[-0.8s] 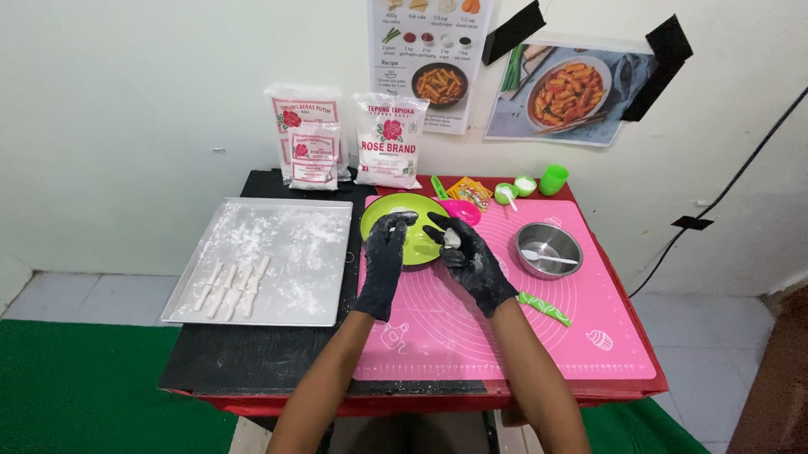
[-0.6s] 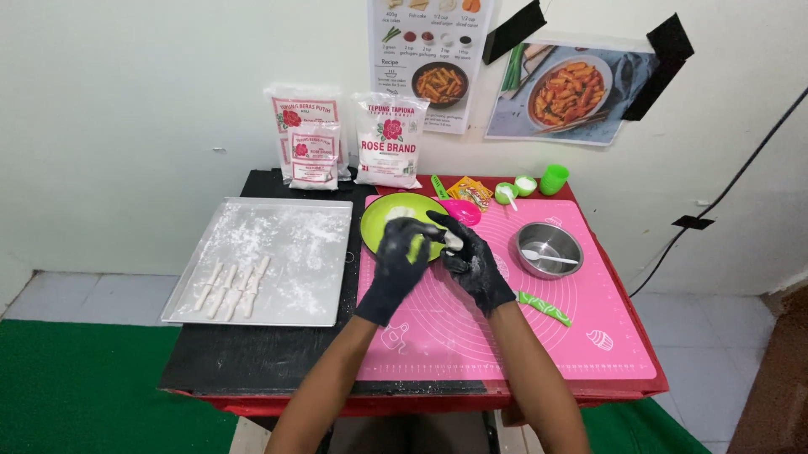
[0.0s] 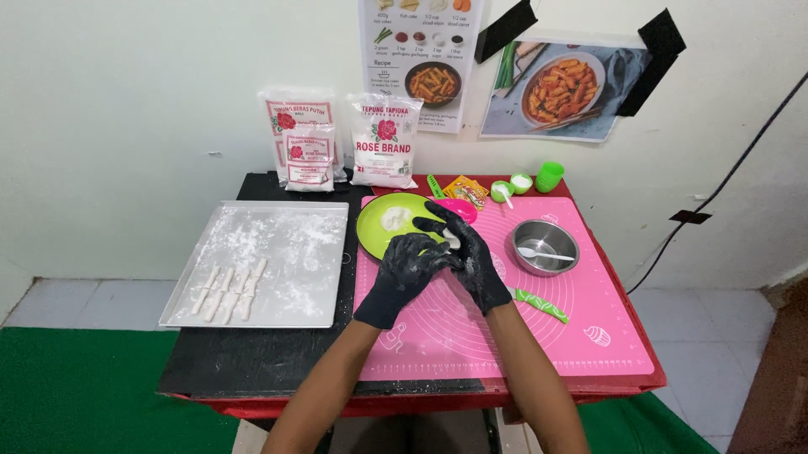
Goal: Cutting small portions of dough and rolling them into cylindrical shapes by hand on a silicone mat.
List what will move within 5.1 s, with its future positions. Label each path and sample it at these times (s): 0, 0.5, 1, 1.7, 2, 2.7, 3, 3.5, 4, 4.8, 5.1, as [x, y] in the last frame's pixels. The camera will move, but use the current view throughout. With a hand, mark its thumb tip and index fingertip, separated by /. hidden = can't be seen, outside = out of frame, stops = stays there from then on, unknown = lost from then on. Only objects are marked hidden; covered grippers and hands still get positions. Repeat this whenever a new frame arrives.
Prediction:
small white dough piece: [451, 238] [444, 244] [430, 252] [407, 230] [429, 248] [427, 240] [420, 241] [408, 242] [395, 244] [432, 239] [425, 242]
left hand: [446, 260]/[442, 255] [436, 249]/[434, 251] [437, 253]/[425, 222] [414, 228]/[410, 213] [433, 250]/[434, 244] [411, 230]/[420, 233] [404, 218]/[430, 229] [428, 238]/[430, 229] [368, 207]/[397, 226] [405, 229]/[408, 204] [435, 237]/[435, 232]
right hand: [449, 220]/[433, 206] [441, 220]/[420, 217] [433, 223]/[411, 236] [467, 229]/[440, 189] [443, 221]/[442, 193] [410, 245]/[419, 224] [465, 220]/[450, 239] [436, 220]/[423, 238] [408, 255]/[396, 228] [458, 218]/[425, 219] [433, 213]/[416, 241]

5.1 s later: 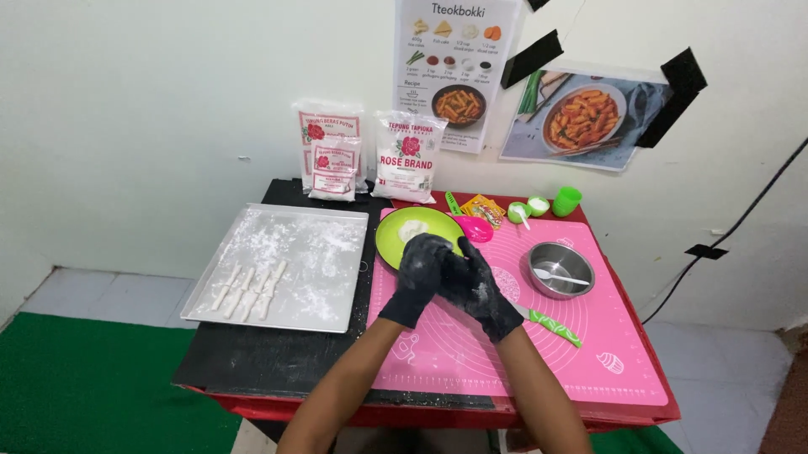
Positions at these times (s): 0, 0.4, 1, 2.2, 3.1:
small white dough piece: [440, 253] [430, 255] [415, 259] hidden [424, 277]
left hand: [449, 250]/[450, 245] [393, 218]/[401, 246] [423, 237]/[428, 215] [422, 228]/[449, 219] [408, 245]/[428, 245]
right hand: [451, 225]/[434, 250] [454, 239]/[429, 233] [435, 253]/[437, 239] [424, 248]/[426, 242] [430, 255]/[426, 241]

